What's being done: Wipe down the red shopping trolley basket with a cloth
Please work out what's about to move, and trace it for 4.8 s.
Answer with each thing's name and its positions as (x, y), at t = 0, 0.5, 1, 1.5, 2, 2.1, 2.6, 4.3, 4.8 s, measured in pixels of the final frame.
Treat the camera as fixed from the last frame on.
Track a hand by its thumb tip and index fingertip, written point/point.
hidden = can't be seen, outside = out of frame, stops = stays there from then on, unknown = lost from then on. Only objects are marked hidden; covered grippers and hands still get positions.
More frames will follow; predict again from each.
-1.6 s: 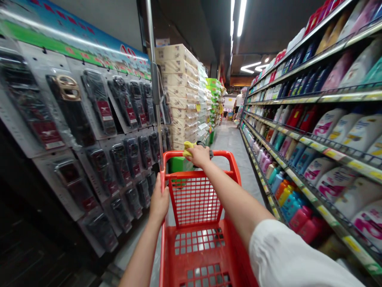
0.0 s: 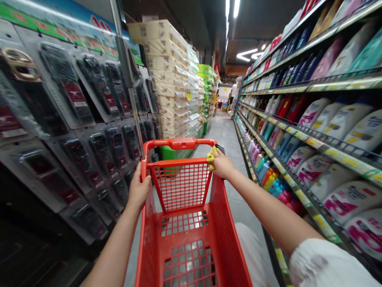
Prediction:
yellow cleaning cloth: (212, 158) (216, 203) (212, 193) (209, 185) (206, 199) (206, 192) (203, 208) hidden (154, 198)
red shopping trolley: (186, 216) (185, 219) (187, 224) (186, 236) (186, 241) (188, 240) (185, 231) (188, 229) (189, 229)
left hand: (150, 175)/(142, 160) (151, 176)/(143, 160) (152, 178)/(145, 162) (151, 182)/(140, 166) (147, 185)/(129, 171) (147, 185)/(131, 171) (148, 184)/(131, 174) (147, 179)/(145, 169) (138, 177)/(146, 169)
right hand: (213, 169)/(210, 164) (221, 210)/(220, 205) unknown

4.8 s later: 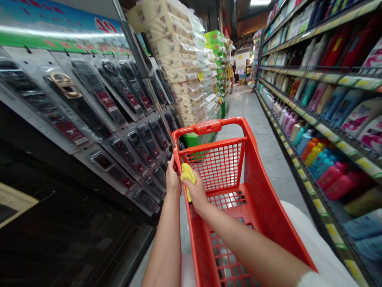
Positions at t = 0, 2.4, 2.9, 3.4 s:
yellow cleaning cloth: (188, 177) (197, 194) (192, 179) (188, 168)
right hand: (183, 179)/(184, 168) (192, 192)/(192, 187) (191, 176)/(190, 175) (184, 170)/(187, 162)

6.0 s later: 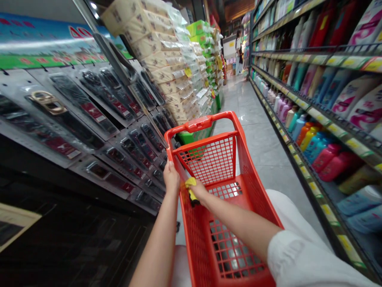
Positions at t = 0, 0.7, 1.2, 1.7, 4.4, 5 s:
yellow cleaning cloth: hidden (202, 202) (198, 215) (200, 232) (239, 269) (213, 231)
red shopping trolley: (218, 195) (217, 194) (219, 198) (221, 203) (223, 198) (221, 197)

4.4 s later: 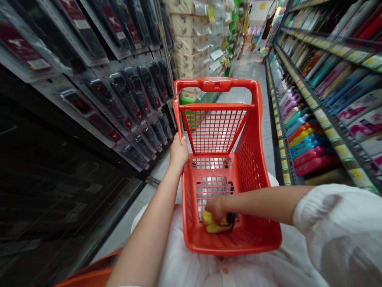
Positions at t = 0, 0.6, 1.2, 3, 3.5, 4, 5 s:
yellow cleaning cloth: (215, 222) (197, 193) (200, 159) (209, 218) (215, 220) hidden hidden
right hand: (220, 221)/(214, 217) (204, 204)/(194, 196) (202, 164)/(199, 161) (221, 222)/(211, 222) (227, 228)/(218, 229) unknown

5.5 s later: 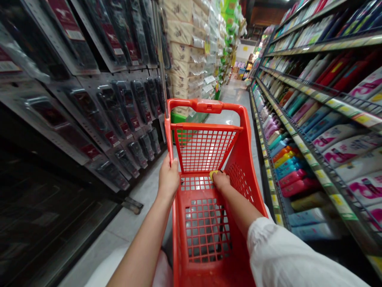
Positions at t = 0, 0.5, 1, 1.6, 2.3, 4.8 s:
yellow cleaning cloth: (214, 175) (225, 206) (244, 264) (235, 264) (250, 266) hidden
red shopping trolley: (205, 187) (210, 191) stops
left hand: (177, 158)/(179, 151) (178, 158)/(181, 151) (178, 158)/(181, 153) (177, 158)/(181, 154) (179, 163)/(169, 148) (179, 166)/(171, 142)

